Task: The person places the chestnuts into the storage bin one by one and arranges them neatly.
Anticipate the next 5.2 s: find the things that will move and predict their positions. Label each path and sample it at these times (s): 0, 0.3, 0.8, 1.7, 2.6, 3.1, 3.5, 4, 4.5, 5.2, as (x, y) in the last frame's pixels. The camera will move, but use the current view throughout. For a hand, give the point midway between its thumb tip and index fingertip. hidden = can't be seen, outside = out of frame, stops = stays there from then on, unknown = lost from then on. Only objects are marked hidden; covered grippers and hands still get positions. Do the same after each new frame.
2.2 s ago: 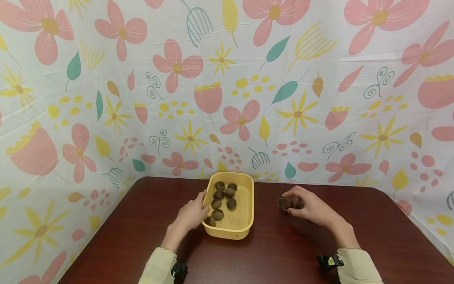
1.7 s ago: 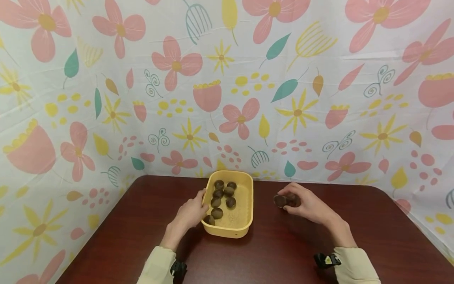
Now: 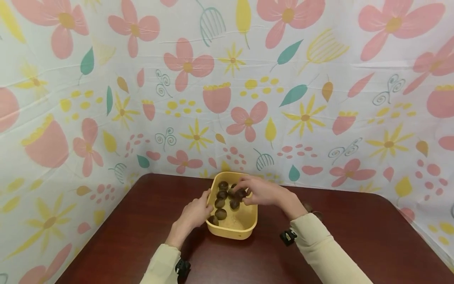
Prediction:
brown chestnut: (239, 195) (238, 196) (233, 210) (235, 215) stops
brown chestnut: (317, 215) (317, 215) (317, 215) (317, 215) (317, 215) (317, 215) (317, 216) (315, 213) (312, 206) (303, 199)
right hand: (246, 197) (243, 200) (239, 212) (257, 202) (308, 206) (318, 210) (322, 215) (320, 214) (316, 205) (307, 199)

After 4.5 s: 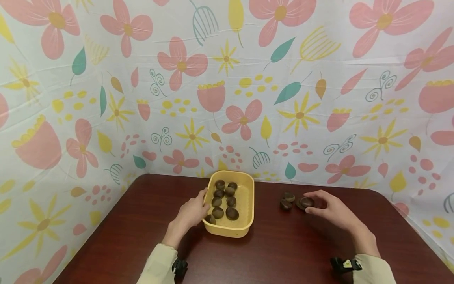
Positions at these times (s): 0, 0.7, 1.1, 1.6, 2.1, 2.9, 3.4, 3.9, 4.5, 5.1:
brown chestnut: (306, 203) (298, 196) (294, 195) (290, 193) (285, 194) (276, 197) (251, 202) (231, 212) (230, 221) (228, 224)
right hand: (312, 202) (303, 196) (299, 196) (296, 195) (290, 195) (281, 199) (253, 204) (237, 215) (236, 223) (249, 206)

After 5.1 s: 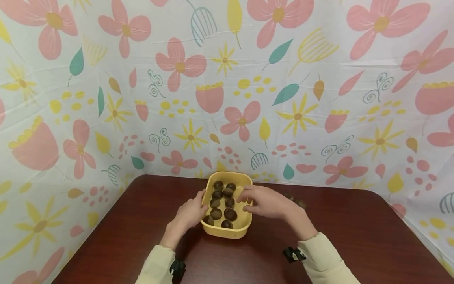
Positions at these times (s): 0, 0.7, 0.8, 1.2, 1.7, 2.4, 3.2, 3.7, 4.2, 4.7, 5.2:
brown chestnut: (284, 206) (284, 206) (284, 206) (284, 206) (283, 205) (284, 207) (282, 197) (278, 194) (277, 193) (264, 189) (247, 183)
right hand: (247, 207) (280, 199) (283, 199) (289, 201) (289, 204) (290, 208) (288, 197) (284, 194) (284, 194) (271, 189) (254, 183)

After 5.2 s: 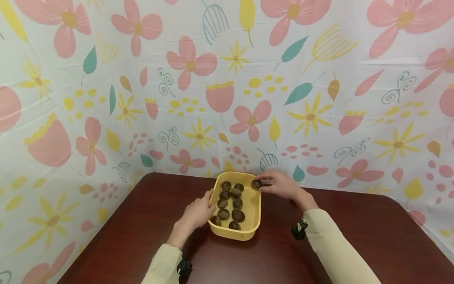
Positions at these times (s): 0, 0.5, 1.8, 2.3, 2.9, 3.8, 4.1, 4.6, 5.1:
brown chestnut: (256, 185) (248, 187) (248, 193) stops
brown chestnut: (296, 199) (296, 199) (296, 199) (296, 199) (295, 198) (293, 187) (282, 183) (264, 185) (249, 191)
right hand: (263, 185) (257, 187) (279, 185) (300, 190) (303, 197) (301, 187) (288, 184) (267, 187) (256, 193)

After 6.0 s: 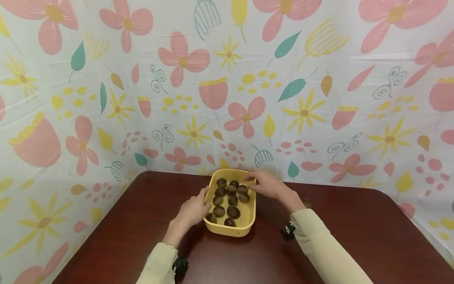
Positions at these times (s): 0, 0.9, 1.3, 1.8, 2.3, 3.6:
brown chestnut: (307, 204) (307, 204) (307, 204) (305, 203) (293, 193) (242, 199)
right hand: (251, 185) (294, 194) (305, 204) (309, 203) (297, 195) (248, 199)

